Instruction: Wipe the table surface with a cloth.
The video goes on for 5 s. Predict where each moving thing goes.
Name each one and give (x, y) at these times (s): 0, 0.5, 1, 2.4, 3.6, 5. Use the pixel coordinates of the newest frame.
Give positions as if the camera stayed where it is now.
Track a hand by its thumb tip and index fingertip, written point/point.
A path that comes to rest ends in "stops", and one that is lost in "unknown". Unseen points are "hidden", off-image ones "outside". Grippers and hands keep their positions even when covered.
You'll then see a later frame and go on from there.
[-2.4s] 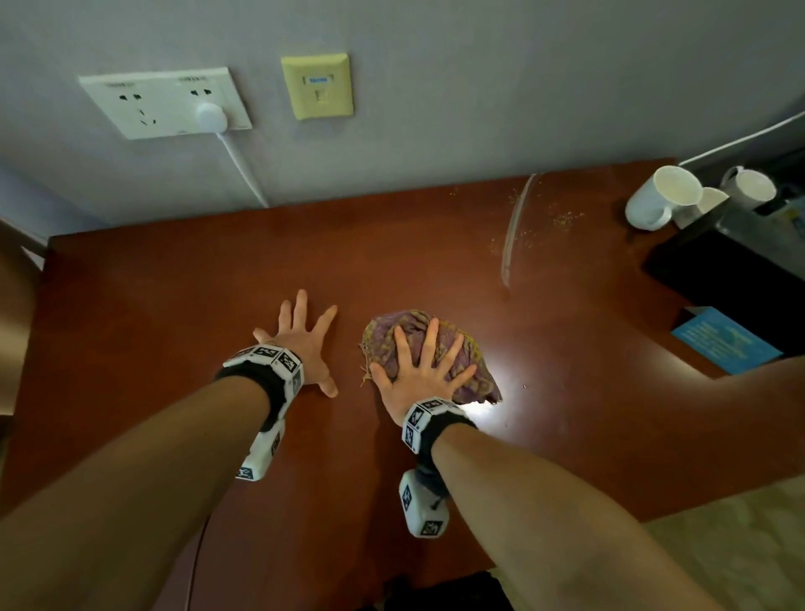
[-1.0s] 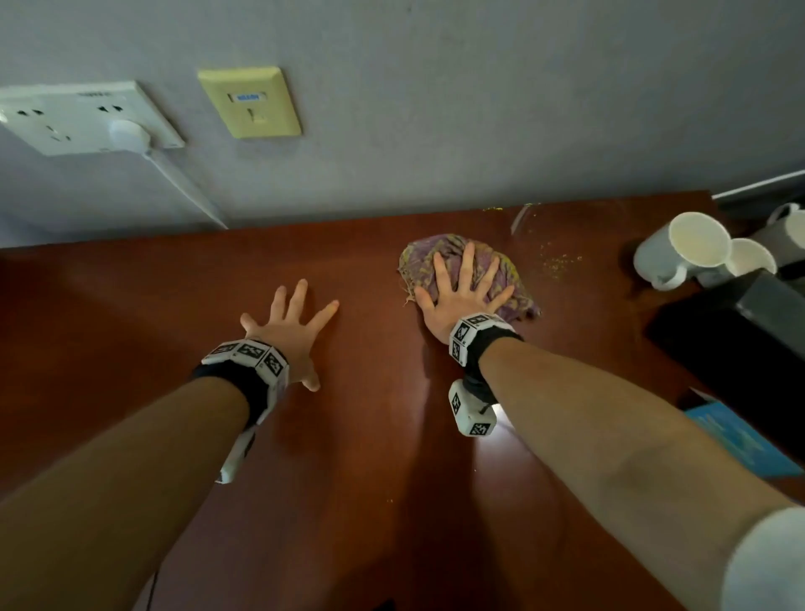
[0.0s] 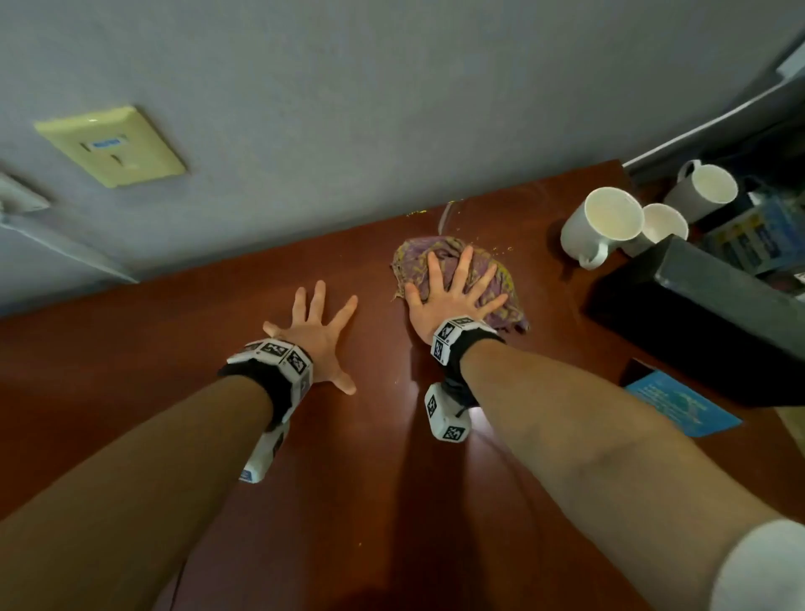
purple and yellow patterned cloth: (455, 280) (451, 223) (482, 311) (479, 282) (452, 242) (484, 227)
left hand: (353, 398)/(356, 301) (354, 399)/(358, 297) (358, 395)/(387, 295) (359, 395)/(381, 297) (357, 393)/(379, 298) (357, 392)/(371, 295)
right hand: (408, 285)/(433, 256) (405, 230)/(424, 201) (436, 321)/(457, 285) (435, 295)/(453, 260) (411, 263)/(429, 219) (447, 207)/(462, 189)

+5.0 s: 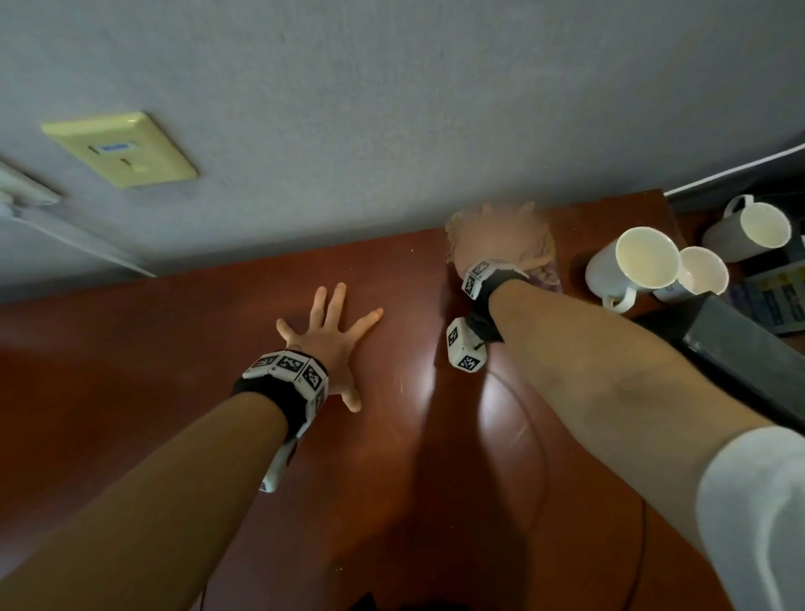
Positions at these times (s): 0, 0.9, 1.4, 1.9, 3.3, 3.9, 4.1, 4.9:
purple and yellow patterned cloth: (506, 248) (356, 262) (353, 294) (357, 349) (331, 303) (335, 350) (332, 349) (334, 500)
left hand: (355, 413)/(379, 312) (304, 420)/(272, 338) (304, 457)/(281, 369) (290, 491)/(269, 391) (291, 490)/(268, 376) (288, 488)/(243, 402) (281, 501)/(241, 417) outside/(248, 521)
right hand: (469, 224)/(487, 205) (311, 268)/(321, 234) (309, 313)/(309, 273) (315, 361)/(319, 319) (291, 322)/(279, 287) (276, 362)/(305, 315) (275, 368)/(293, 323) (278, 533)/(288, 471)

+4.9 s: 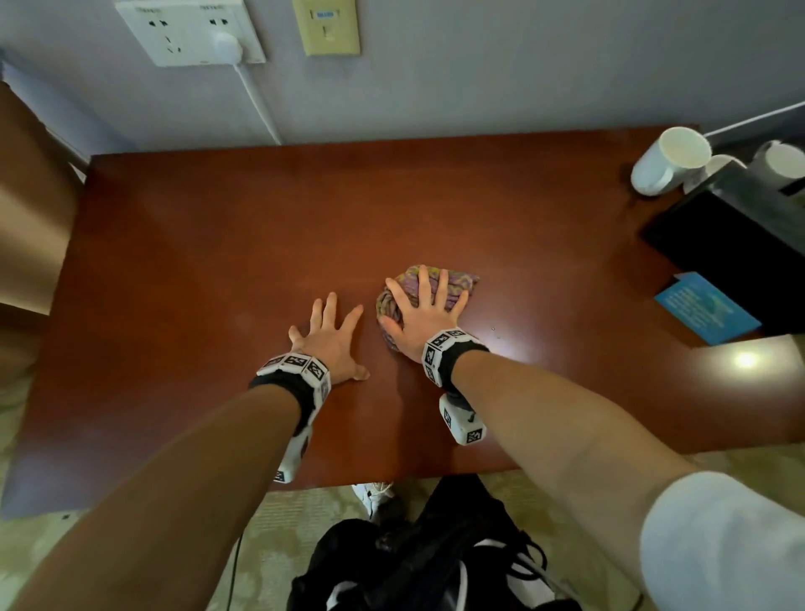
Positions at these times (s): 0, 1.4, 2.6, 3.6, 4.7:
purple and yellow patterned cloth: (423, 300) (437, 250) (508, 357) (430, 217) (470, 333)
left hand: (368, 377)/(358, 306) (383, 385)/(350, 307) (388, 390)/(366, 319) (375, 369)/(349, 289) (408, 392)/(393, 318)
right hand: (381, 313)/(389, 277) (396, 248)/(414, 222) (472, 368)/(473, 328) (401, 219)/(400, 196) (439, 344)/(432, 314)

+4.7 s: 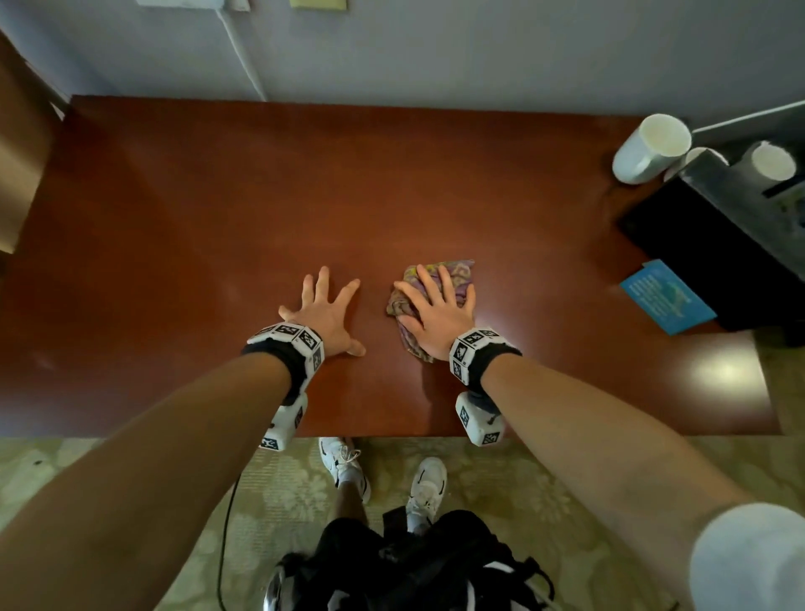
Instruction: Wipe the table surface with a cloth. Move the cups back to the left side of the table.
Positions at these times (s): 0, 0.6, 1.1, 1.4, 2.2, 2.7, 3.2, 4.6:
purple and yellow patterned cloth: (430, 302) (467, 346) (539, 379) (573, 346) (578, 385) (631, 400) (527, 394) (518, 397)
left hand: (363, 354)/(356, 281) (386, 409)/(387, 334) (424, 403)/(436, 323) (422, 402)/(437, 325) (480, 420)/(506, 342) (478, 420)/(503, 342) (467, 410)/(473, 342) (637, 152)/(636, 93)
right hand: (399, 310)/(395, 281) (438, 354)/(437, 322) (509, 384)/(515, 349) (544, 338)/(557, 309) (552, 385)/(563, 351) (605, 394)/(625, 366) (496, 402)/(507, 366) (751, 160)/(748, 129)

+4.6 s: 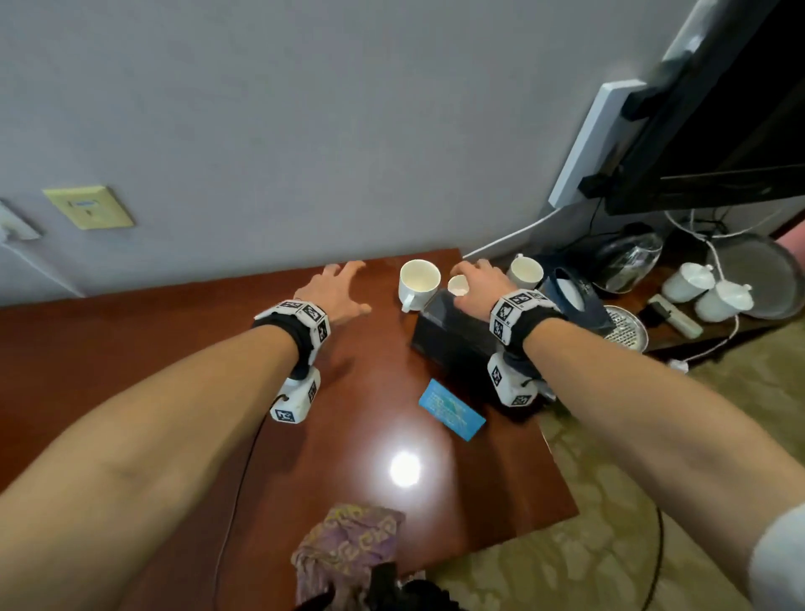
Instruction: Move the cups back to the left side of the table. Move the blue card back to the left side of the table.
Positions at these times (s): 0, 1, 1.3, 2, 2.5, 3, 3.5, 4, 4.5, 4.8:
tall white mug: (418, 283) (422, 282) (421, 283) (294, 299) (68, 412) outside outside outside stops
small white cup: (458, 286) (456, 296) (456, 291) (344, 264) (169, 380) (82, 406) (65, 421) (68, 407) stops
left hand: (370, 309)/(362, 265) (416, 300)/(430, 257) (419, 298)/(427, 264) (303, 315)/(293, 270) (83, 431)/(79, 373) outside outside (2, 405)/(1, 369) (192, 388)/(194, 352) (306, 399)/(310, 362)
right hand: (457, 299)/(454, 275) (469, 306)/(444, 282) (468, 297)/(447, 276) (347, 285)/(339, 245) (146, 402)/(154, 352) (58, 434)/(64, 378) (47, 434)/(35, 388) (97, 388)/(94, 348) (275, 389)/(279, 343) (382, 398)/(392, 361)

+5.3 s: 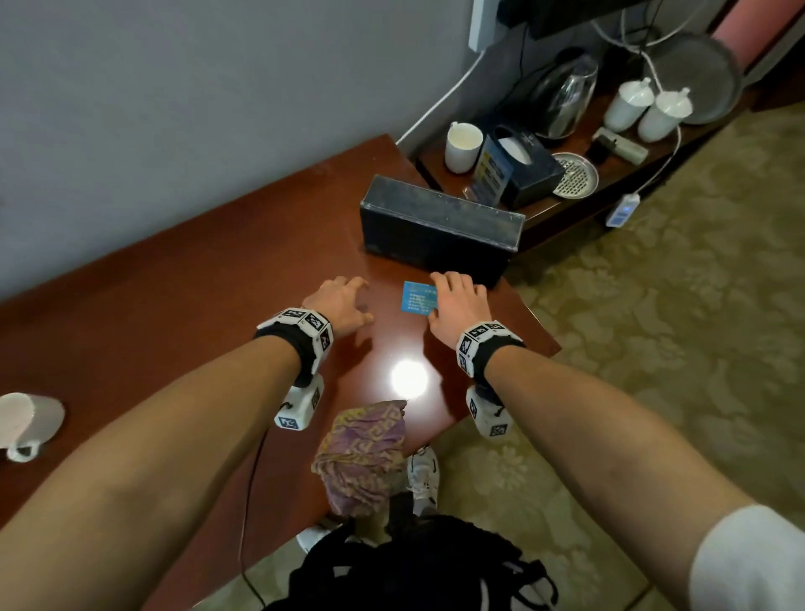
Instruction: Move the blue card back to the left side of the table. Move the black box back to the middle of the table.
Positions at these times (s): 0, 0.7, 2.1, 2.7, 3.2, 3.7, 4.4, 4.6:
blue card: (425, 299) (420, 324) (120, 388) (129, 373) hidden hidden hidden hidden
long black box: (440, 231) (440, 231) (440, 231) (440, 231) (440, 231) (440, 231) (421, 235) (386, 236)
left hand: (371, 315)/(365, 283) (401, 311)/(399, 306) (70, 389)/(81, 381) (85, 378)/(86, 360) (192, 284)/(181, 266) (374, 233)/(366, 198) (397, 231)/(401, 174) (366, 245)/(369, 191)
right hand: (430, 312)/(434, 273) (444, 305)/(435, 295) (122, 360)/(112, 363) (149, 342)/(144, 326) (259, 263)/(254, 236) (424, 232)/(439, 184) (450, 240)/(441, 191) (420, 239)/(402, 190)

